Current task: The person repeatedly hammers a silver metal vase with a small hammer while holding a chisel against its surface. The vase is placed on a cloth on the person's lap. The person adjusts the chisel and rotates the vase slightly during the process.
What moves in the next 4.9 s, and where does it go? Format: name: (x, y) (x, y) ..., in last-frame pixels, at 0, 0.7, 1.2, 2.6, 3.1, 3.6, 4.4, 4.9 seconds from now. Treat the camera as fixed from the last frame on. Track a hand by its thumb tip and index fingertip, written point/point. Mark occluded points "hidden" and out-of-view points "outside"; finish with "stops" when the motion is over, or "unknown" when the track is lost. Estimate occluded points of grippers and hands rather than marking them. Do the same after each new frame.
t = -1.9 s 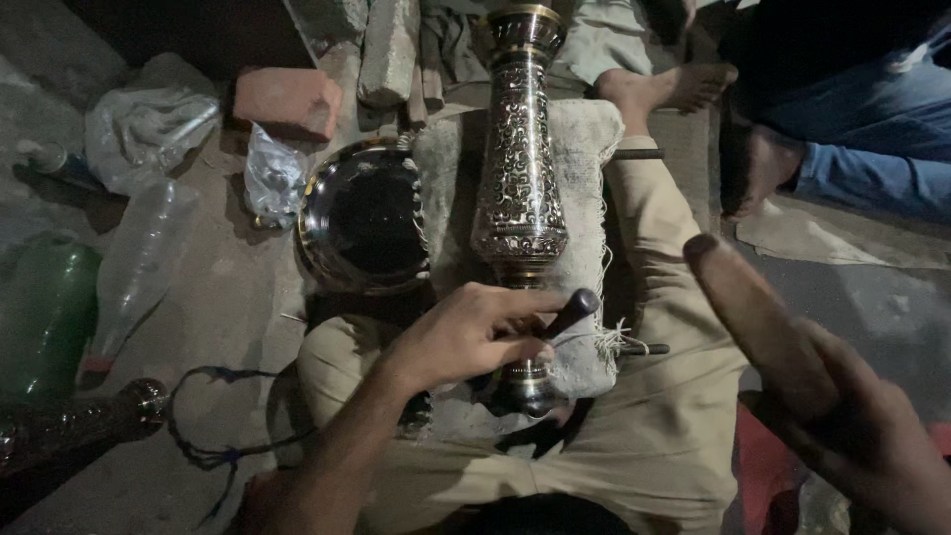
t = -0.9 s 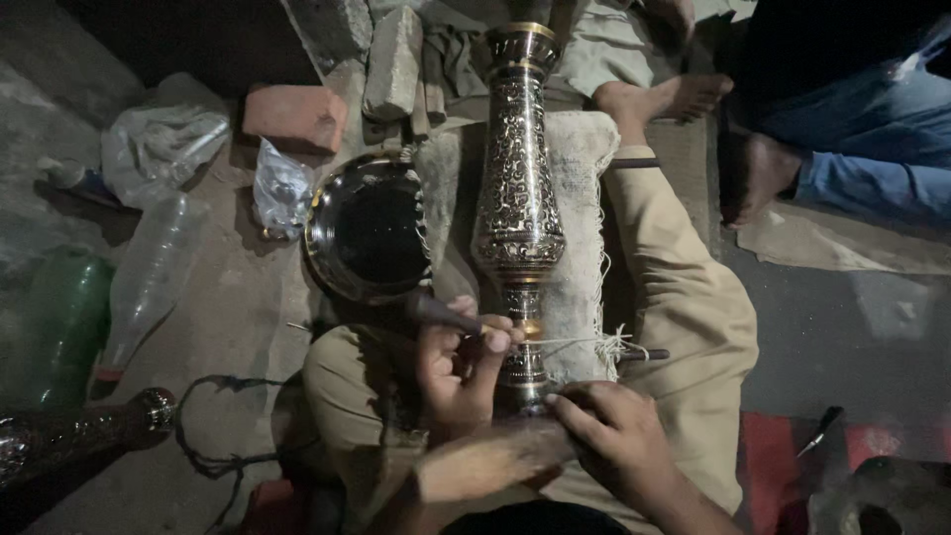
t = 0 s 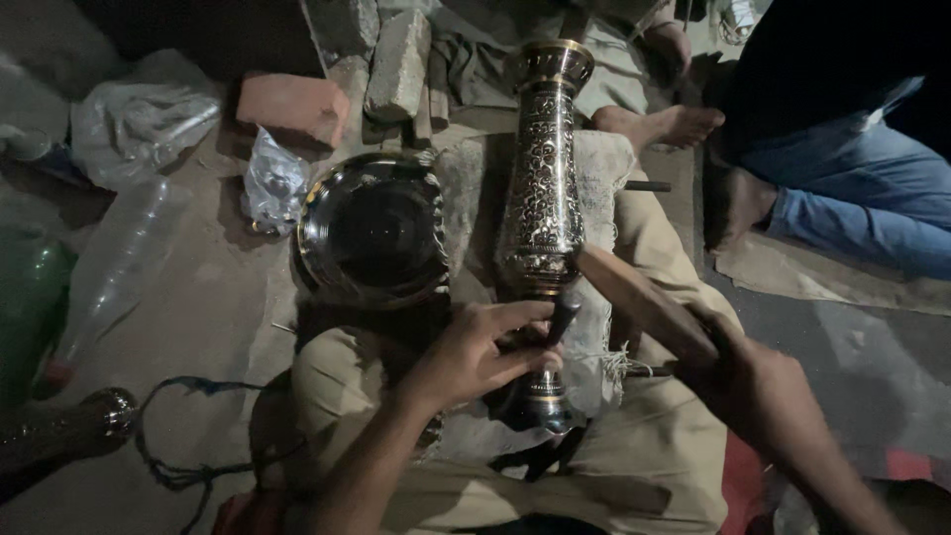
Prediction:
small dark chisel: (559, 325) (554, 293) (554, 295) (549, 302) (553, 328) (570, 315) stops
wooden stick mallet: (651, 309) (685, 254) (707, 271) (763, 240) (673, 332) (629, 316) (702, 286) (655, 304)
left hand: (558, 362)/(563, 314) (551, 337)/(559, 290) (553, 334)/(567, 285) (549, 343)/(563, 305) (538, 362)/(559, 329) (559, 354)/(571, 296) (551, 349)/(559, 297) (551, 350)/(568, 300)
right hand: (676, 363)/(700, 305) (732, 317)/(748, 249) (713, 322)/(716, 251) (759, 325)/(774, 266) (778, 380)/(766, 321) (675, 362)/(685, 331) (691, 365)/(703, 296) (700, 364)/(717, 320)

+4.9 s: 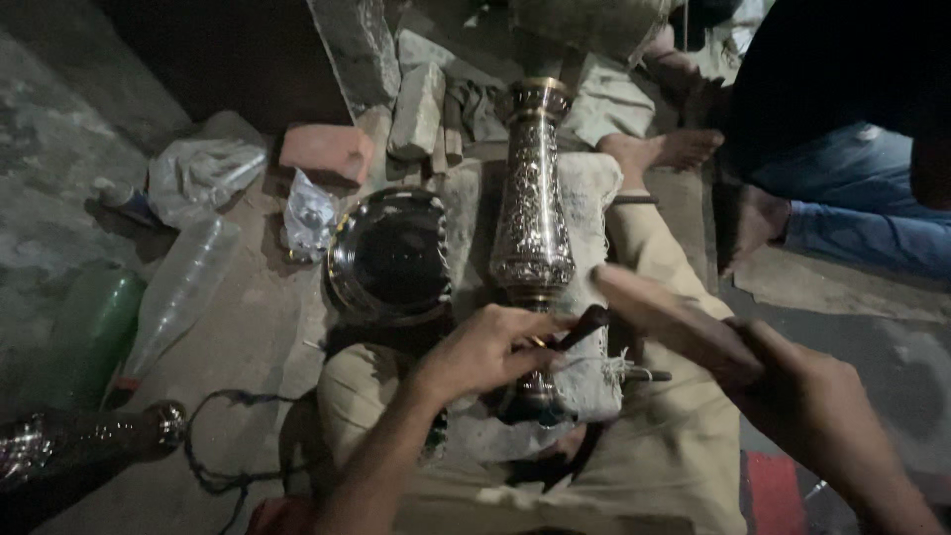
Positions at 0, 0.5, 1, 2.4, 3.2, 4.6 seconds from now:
small dark chisel: (578, 331) (581, 335) (580, 333) (478, 327) (561, 324) (568, 329)
wooden stick mallet: (676, 322) (745, 305) (711, 342) (531, 473) (645, 330) (679, 324)
left hand: (564, 366)/(580, 317) (564, 369)/(582, 322) (567, 370)/(581, 317) (509, 352)/(493, 317) (558, 365)/(569, 321) (556, 371)/(567, 319)
right hand: (726, 384)/(742, 338) (732, 387)/(743, 319) (797, 416)/(800, 362) (604, 475)/(587, 424) (716, 402)/(704, 333) (761, 390)/(741, 312)

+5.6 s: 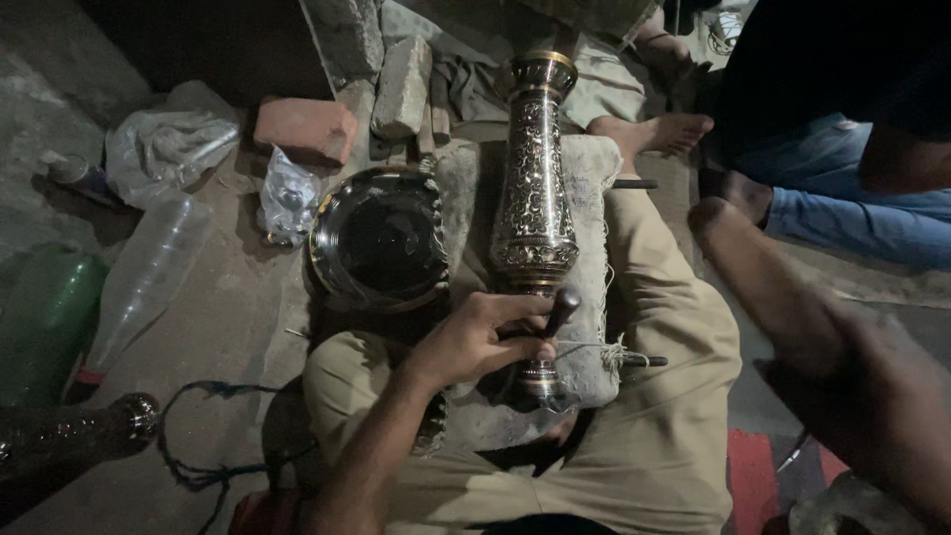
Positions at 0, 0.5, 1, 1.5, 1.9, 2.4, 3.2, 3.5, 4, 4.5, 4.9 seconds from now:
small dark chisel: (557, 315) (565, 344) (574, 320) (559, 312) (559, 313) (561, 316) (564, 321) (567, 324) (574, 332) (575, 342) (585, 356)
wooden stick mallet: (770, 290) (698, 359) (687, 351) (647, 313) (652, 315) (641, 322) (650, 330) (731, 295) (755, 330) (810, 382) (697, 392)
left hand: (547, 353)/(563, 309) (539, 365)/(564, 331) (563, 355)/(575, 303) (544, 351)/(546, 315) (545, 349)/(548, 313) (544, 353)/(551, 321) (542, 358)/(553, 320) (549, 360)/(565, 310) (537, 364)/(561, 323) (546, 370)/(571, 328) (551, 379)/(588, 346)
right hand: (779, 369)/(774, 294) (772, 420)/(766, 351) (694, 420)/(723, 350) (666, 376)/(688, 319) (678, 373)/(702, 316) (667, 374)/(687, 325) (686, 380)/(708, 332) (696, 384)/(717, 343) (710, 405)/(731, 362) (729, 437)/(761, 383) (762, 415)/(735, 401)

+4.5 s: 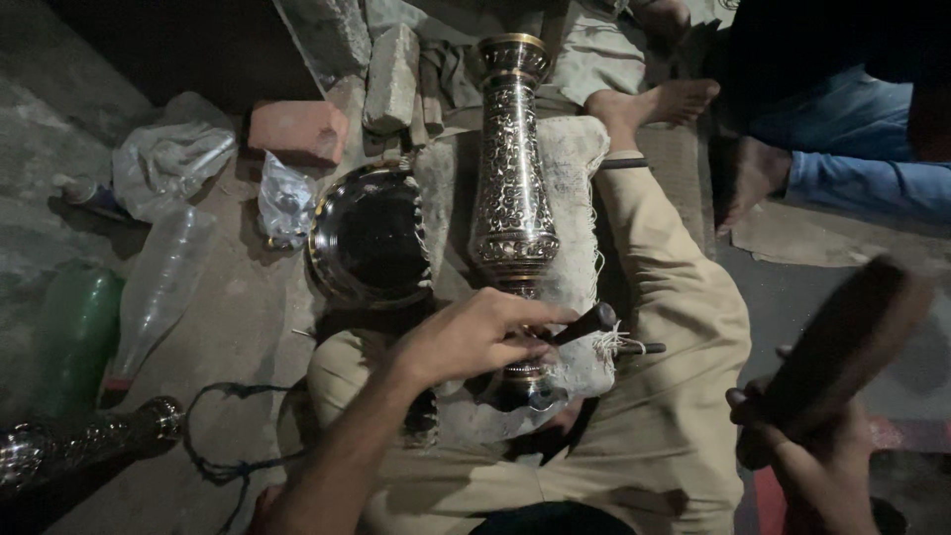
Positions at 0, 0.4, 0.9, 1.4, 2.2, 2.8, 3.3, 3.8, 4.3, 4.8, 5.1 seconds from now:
small dark chisel: (580, 328) (589, 342) (482, 310) (500, 289) (558, 300) (566, 303) (570, 306) (571, 308) (565, 307) (575, 331) (565, 306)
wooden stick mallet: (837, 357) (717, 371) (563, 429) (593, 337) (759, 290) (670, 281) (733, 235) (689, 280) (753, 259) (712, 332) (721, 327)
left hand: (551, 358)/(575, 314) (556, 367)/(593, 332) (518, 344)/(507, 303) (526, 334)/(517, 297) (553, 344)/(567, 297) (556, 344)/(569, 289) (557, 344)/(572, 294) (558, 350)/(573, 299) (557, 348)/(571, 296) (544, 361)/(571, 317) (565, 343)/(575, 296)
right hand: (750, 416)/(784, 359) (786, 392)/(758, 379) (622, 450)/(618, 397) (607, 402)/(624, 341) (735, 343)/(735, 288) (742, 336)/(740, 278) (743, 333)/(746, 276) (748, 333)/(747, 277) (784, 326)/(778, 268) (807, 385)/(808, 320) (740, 396)/(762, 339)

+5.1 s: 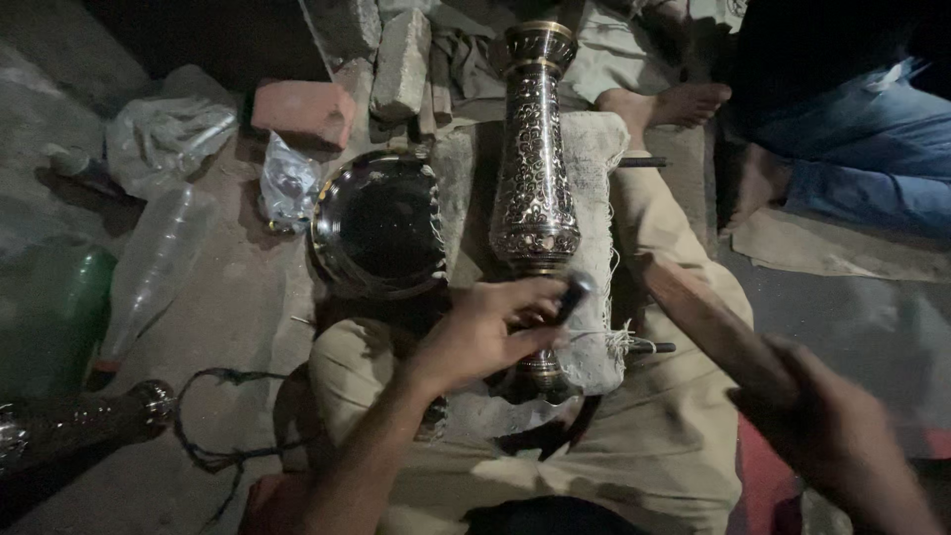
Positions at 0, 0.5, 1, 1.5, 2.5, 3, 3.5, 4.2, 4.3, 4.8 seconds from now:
small dark chisel: (568, 303) (559, 298) (552, 300) (554, 303) (565, 310) (571, 313) (576, 320) (500, 317) (478, 322) (505, 295)
wooden stick mallet: (716, 330) (754, 268) (643, 290) (666, 296) (673, 305) (688, 308) (762, 301) (654, 406) (568, 442) (598, 371)
left hand: (567, 340)/(578, 294) (548, 338)/(552, 293) (542, 337)/(547, 310) (541, 343)/(551, 296) (547, 347)/(556, 317) (553, 348)/(565, 312) (557, 357)/(577, 308) (525, 347)/(523, 314) (512, 351)/(504, 318) (528, 339)/(523, 311)
right hand: (732, 398)/(756, 343) (672, 340)/(697, 309) (686, 338)/(703, 305) (690, 342)/(701, 300) (712, 358)/(720, 318) (749, 372)/(751, 328) (735, 377)/(747, 338) (672, 441)/(680, 387) (624, 454)/(621, 399) (615, 423)/(619, 362)

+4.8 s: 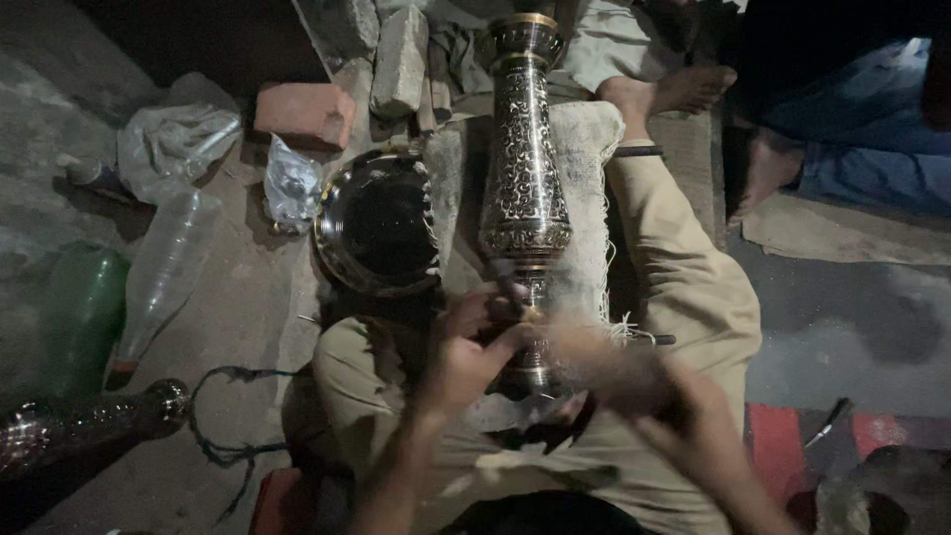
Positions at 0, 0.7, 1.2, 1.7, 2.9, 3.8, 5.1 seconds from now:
small dark chisel: (510, 290) (568, 295) (571, 296) (574, 294) (573, 302) (571, 303) (538, 298)
wooden stick mallet: (606, 364) (664, 264) (748, 279) (733, 267) (712, 286) (719, 287) (635, 289)
left hand: (534, 333)/(528, 305) (558, 337)/(562, 286) (559, 338)/(566, 286) (558, 335)/(566, 285) (558, 337)/(569, 288) (557, 342)/(568, 289) (538, 338)/(549, 284)
right hand: (625, 416)/(628, 355) (707, 333)/(721, 257) (748, 339)/(730, 286) (738, 333)/(746, 280) (791, 286)/(757, 288) (773, 346)/(777, 289) (668, 363)/(692, 303)

